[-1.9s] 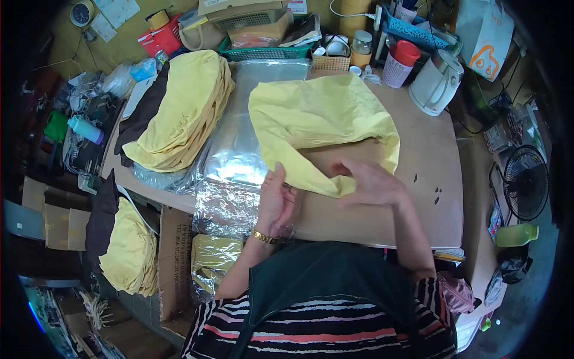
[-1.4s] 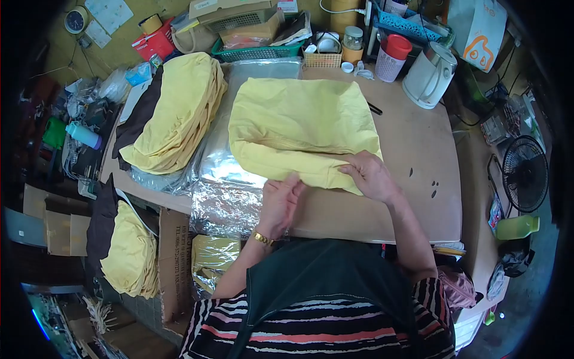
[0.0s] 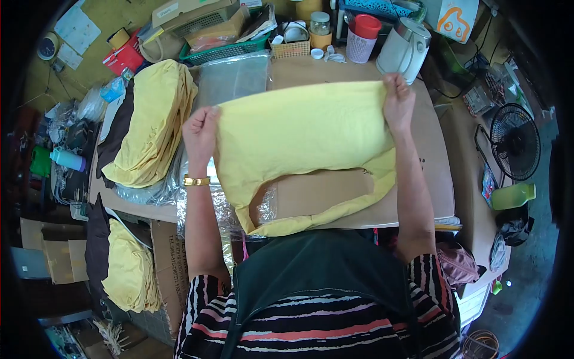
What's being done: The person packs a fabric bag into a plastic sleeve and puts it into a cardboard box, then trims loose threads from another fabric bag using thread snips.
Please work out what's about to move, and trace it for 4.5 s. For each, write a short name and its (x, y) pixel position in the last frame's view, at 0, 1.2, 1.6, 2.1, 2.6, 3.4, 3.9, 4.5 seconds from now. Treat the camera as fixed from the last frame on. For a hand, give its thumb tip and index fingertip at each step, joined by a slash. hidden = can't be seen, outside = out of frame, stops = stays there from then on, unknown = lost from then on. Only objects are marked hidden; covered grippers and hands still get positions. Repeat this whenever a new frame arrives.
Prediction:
yellow fabric shoulder bag: (303, 133) (311, 139) (304, 165) (297, 27) (308, 146) (311, 148) (314, 159) (322, 154)
left hand: (217, 110)/(220, 112) (285, 213)/(278, 191) (237, 142)/(226, 128) (166, 86)/(165, 87) (241, 183)/(228, 169) (236, 161)/(239, 162) (238, 150)/(235, 149) (259, 193)/(254, 192)
right hand: (384, 76)/(383, 80) (382, 163)/(386, 167) (371, 123)/(375, 115) (447, 72)/(446, 70) (392, 171)/(395, 168) (390, 140)/(393, 139) (383, 143)/(386, 139) (248, 155)/(266, 148)

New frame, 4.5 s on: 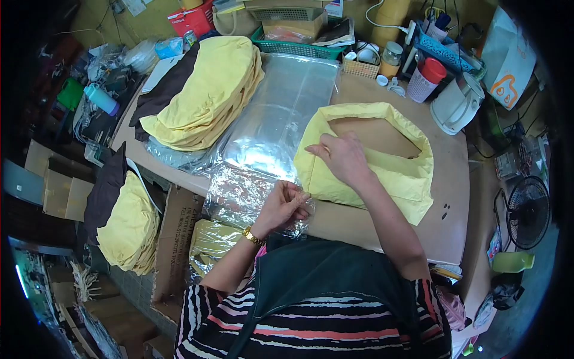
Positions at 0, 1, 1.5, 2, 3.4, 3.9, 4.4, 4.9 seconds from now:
yellow fabric shoulder bag: (372, 175) (386, 180) (354, 180) (360, 179) (371, 179) (364, 172) (365, 172) (362, 168)
left hand: (306, 193)/(298, 190) (311, 171)/(306, 164) (295, 150)/(295, 157) (319, 152)/(311, 136) (315, 188)/(321, 178) (299, 180)/(302, 181) (351, 173)/(349, 144) unknown
right hand: (310, 154)/(328, 153) (322, 155)/(335, 154) (413, 179)/(418, 189) (442, 186)/(445, 188) (422, 206)/(423, 203) (417, 208)/(412, 206) (389, 181)/(400, 164) (389, 184)/(399, 162)

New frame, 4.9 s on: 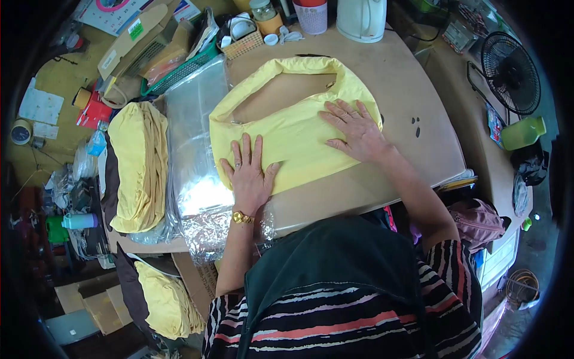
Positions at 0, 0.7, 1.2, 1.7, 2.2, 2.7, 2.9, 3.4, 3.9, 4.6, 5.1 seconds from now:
yellow fabric shoulder bag: (294, 144) (300, 149) (310, 160) (316, 169) (330, 167) (325, 155) (329, 156) (302, 155) (308, 166) (339, 141) (332, 146)
right hand: (329, 143)/(326, 113) (344, 133)/(353, 105) (365, 123)/(380, 97) (335, 161)/(339, 127) (338, 165)/(339, 133) (393, 138)/(397, 143) (379, 141)/(387, 128) (342, 140)/(358, 104) (342, 168)/(354, 120) (277, 192)/(269, 164) (270, 147)/(260, 121)

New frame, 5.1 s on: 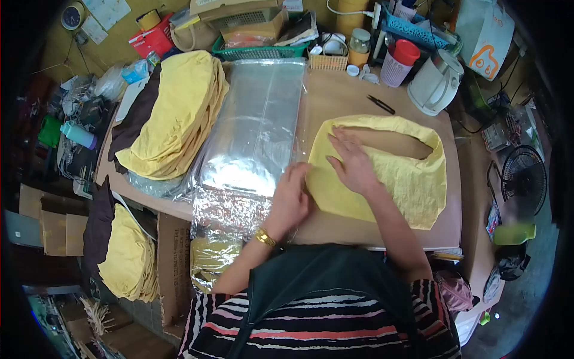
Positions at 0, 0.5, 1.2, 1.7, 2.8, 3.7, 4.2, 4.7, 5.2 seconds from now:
yellow fabric shoulder bag: (381, 184) (383, 186) (362, 189) (359, 191) (349, 180) (347, 183) (341, 181) (338, 197) (335, 197)
small grey cloth scrap: (369, 77) (369, 77) (369, 77) (369, 77) (369, 77) (369, 77) (363, 72) (380, 155) (342, 164)
left hand: (307, 192)/(310, 164) (321, 186)/(324, 163) (296, 201)/(305, 185) (329, 207)/(324, 175) (272, 125)/(291, 118) (366, 202)/(367, 171) (366, 200)/(366, 170) (360, 219)/(357, 185) (360, 218)/(350, 183)
right hand: (328, 162)/(329, 135) (333, 176)/(340, 147) (306, 180)/(309, 152) (314, 176)/(311, 153) (432, 148)/(400, 131) (410, 146)/(412, 138) (372, 71)/(370, 64) (385, 153)/(387, 151) (352, 176)/(348, 171)

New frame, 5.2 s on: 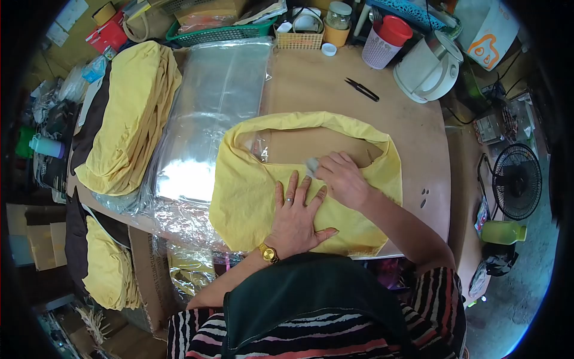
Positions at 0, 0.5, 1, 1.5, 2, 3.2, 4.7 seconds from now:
yellow fabric shoulder bag: (305, 206) (302, 206) (303, 206) (302, 210) (305, 216) (309, 199) (324, 176)
small grey cloth scrap: (313, 167) (312, 167) (306, 166) (321, 170) (325, 163) (347, 94) hidden
left hand: (335, 231)/(323, 190) (336, 232)/(325, 191) (335, 232)/(323, 192) (327, 219)/(321, 187) (314, 214)/(312, 190) (328, 211)/(326, 177) (194, 180)/(173, 155)
right hand: (325, 180)/(320, 176) (323, 180)/(313, 172) (319, 179)/(312, 172) (336, 180)/(330, 174) (333, 166)/(329, 161) (316, 183)/(318, 147) (164, 228)/(160, 223)

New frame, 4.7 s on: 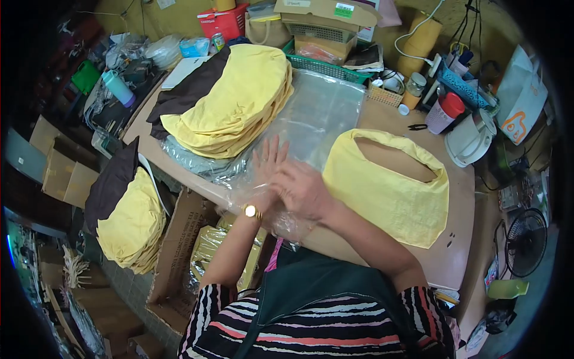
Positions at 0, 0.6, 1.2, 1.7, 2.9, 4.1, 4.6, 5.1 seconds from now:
clear plastic sleeve: (300, 148) (305, 152) (297, 148) (298, 148) (243, 177) (341, 217) (349, 223) (349, 219)
left hand: (291, 170)/(284, 144) (287, 174)/(286, 163) (278, 153)/(275, 141) (259, 170)/(255, 159) (138, 228)/(139, 222) (328, 193)/(324, 187) (362, 195)/(358, 188) (369, 172)/(369, 171)
right hand: (277, 188)/(275, 183) (278, 246)/(279, 241) (272, 190)/(289, 160) (271, 194)/(285, 162) (256, 187)/(263, 174) (411, 204)/(403, 206) (364, 207)/(371, 197) (385, 186)/(386, 191)

